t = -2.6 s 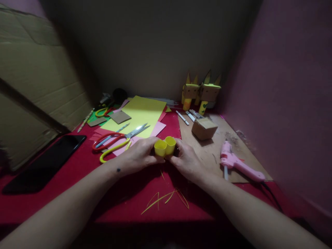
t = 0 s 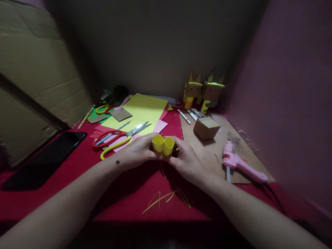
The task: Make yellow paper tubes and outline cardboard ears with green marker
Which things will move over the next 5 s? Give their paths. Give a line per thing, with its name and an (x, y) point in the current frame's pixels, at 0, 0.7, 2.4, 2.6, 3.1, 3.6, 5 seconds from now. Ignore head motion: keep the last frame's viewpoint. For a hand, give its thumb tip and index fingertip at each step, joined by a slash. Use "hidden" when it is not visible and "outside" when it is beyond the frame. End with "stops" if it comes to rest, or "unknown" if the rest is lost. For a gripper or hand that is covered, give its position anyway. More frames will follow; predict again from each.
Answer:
yellow paper tube: (158, 144) (157, 142) (157, 145) (157, 143) (157, 144) (157, 145) (163, 107)
yellow paper tube: (169, 146) (170, 145) (169, 148) (170, 147) (173, 146) (176, 118) (174, 123)
left hand: (166, 157)/(163, 147) (165, 154)/(163, 137) (164, 147)/(160, 144) (164, 150)/(162, 135) (173, 144)/(175, 149) (178, 113)/(179, 108) (167, 106)/(166, 103)
right hand: (166, 157)/(161, 146) (163, 155)/(166, 136) (168, 153)/(163, 141) (169, 154)/(164, 143) (169, 153)/(166, 148) (183, 141)/(180, 138) (172, 149)/(168, 154)

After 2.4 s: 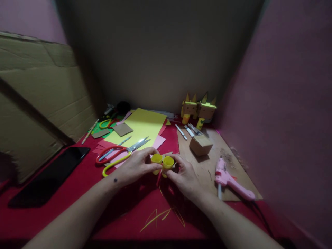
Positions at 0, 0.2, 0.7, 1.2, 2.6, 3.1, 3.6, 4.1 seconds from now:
yellow paper tube: (157, 163) (157, 162) (157, 162) (157, 163) (163, 124) (169, 125) stops
yellow paper tube: (168, 165) (168, 165) (171, 164) (174, 136) (172, 140) stops
left hand: (163, 165)/(159, 161) (163, 168)/(162, 153) (171, 164)/(172, 168) (176, 132)/(177, 127) (166, 123)/(166, 119) (171, 120)/(170, 115) (161, 140)/(160, 135) (165, 156)/(166, 155)
right hand: (166, 171)/(162, 159) (167, 172)/(163, 161) (167, 171)/(165, 166) (180, 159)/(177, 157) (169, 168)/(166, 172) (168, 185)/(167, 190) (172, 167)/(172, 157) (172, 165)/(170, 150)

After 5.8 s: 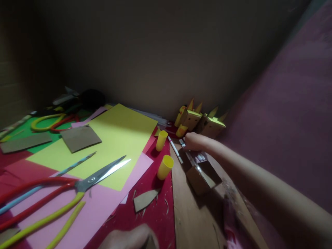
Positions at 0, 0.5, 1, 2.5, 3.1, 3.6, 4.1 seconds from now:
pointed cardboard ear: hidden hidden (134, 226) hidden hidden outside (148, 236)
white marker with green tip: (187, 151) (192, 148) (200, 154) outside outside outside hidden
white marker cap: (182, 142) (184, 140) (179, 135) (146, 207) (158, 200) stops
right hand: (181, 148)/(183, 144) (183, 147)/(185, 145) (193, 157)/(190, 163) outside outside/(161, 230) (190, 232)/(183, 224) outside

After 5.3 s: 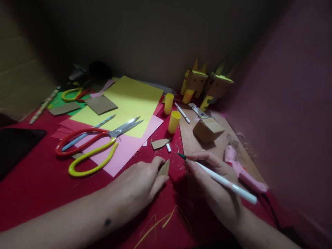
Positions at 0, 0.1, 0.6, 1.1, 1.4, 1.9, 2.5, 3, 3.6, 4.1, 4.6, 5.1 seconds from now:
pointed cardboard ear: (164, 169) (164, 175) (163, 177) (163, 177) (167, 174) stops
white marker with green tip: (218, 178) (217, 185) (222, 183) (209, 185) (203, 181) (202, 176) (202, 171) (194, 168) stops
left hand: (166, 173)/(161, 176) (164, 171)/(159, 177) outside/(203, 240) (144, 200)/(152, 192) (164, 183)/(164, 167) (168, 189)/(160, 189) (167, 184)/(168, 168) (168, 184)/(168, 170) (171, 183)/(169, 170) (167, 181)/(169, 167) stops
right hand: (189, 163)/(185, 162) (187, 167)/(184, 165) (197, 163)/(191, 160) (182, 173)/(182, 170) (178, 169)/(177, 167) (177, 164)/(176, 160) (178, 165)/(176, 167) (174, 163)/(171, 164) (172, 163)/(169, 163) (171, 164)/(169, 164) (172, 163)/(170, 166) (172, 164)/(171, 168)

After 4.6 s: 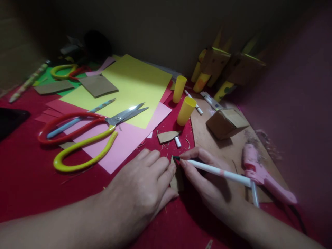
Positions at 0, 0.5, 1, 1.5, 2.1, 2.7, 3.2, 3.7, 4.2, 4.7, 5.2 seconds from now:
white marker with green tip: (213, 170) (214, 171) (217, 171) (217, 171) (222, 173) (221, 173) (222, 173) stops
left hand: (178, 185)/(177, 166) (177, 184)/(176, 166) (178, 183)/(175, 166) (179, 184)/(177, 167) (179, 182)/(176, 170) (178, 182)/(176, 172) (184, 188)/(181, 174) (179, 182)/(175, 172) (180, 181)/(177, 172) (179, 181)/(176, 174) (181, 182)/(178, 170)
right hand: (182, 161)/(180, 164) (183, 161)/(182, 167) (185, 162)/(184, 170) (186, 162)/(184, 169) (189, 164)/(189, 174) (187, 164)/(186, 170) (188, 164)/(187, 171) (187, 164)/(187, 171) (188, 164)/(187, 173) (188, 164)/(187, 171) (186, 161)/(186, 168)

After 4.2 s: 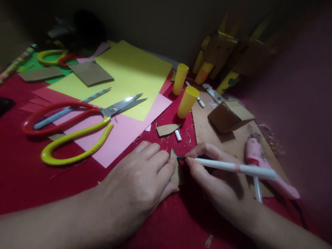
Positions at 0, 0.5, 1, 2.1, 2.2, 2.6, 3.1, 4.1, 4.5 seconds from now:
white marker with green tip: (228, 167) (228, 167) (227, 166) (233, 169) (233, 169) (231, 169) (235, 170) (237, 171) (239, 171)
left hand: (179, 176)/(176, 167) (179, 176)/(176, 168) (180, 176)/(177, 164) (180, 177)/(176, 169) (179, 176)/(175, 169) (180, 178)/(175, 168) (186, 180)/(180, 167) (178, 177)/(175, 169) (178, 179)/(175, 168)
right hand: (188, 158)/(187, 167) (188, 158)/(187, 166) (187, 155)/(187, 162) (192, 163)/(192, 170) (192, 163)/(192, 171) (190, 161)/(190, 169) (192, 162)/(193, 172) stops

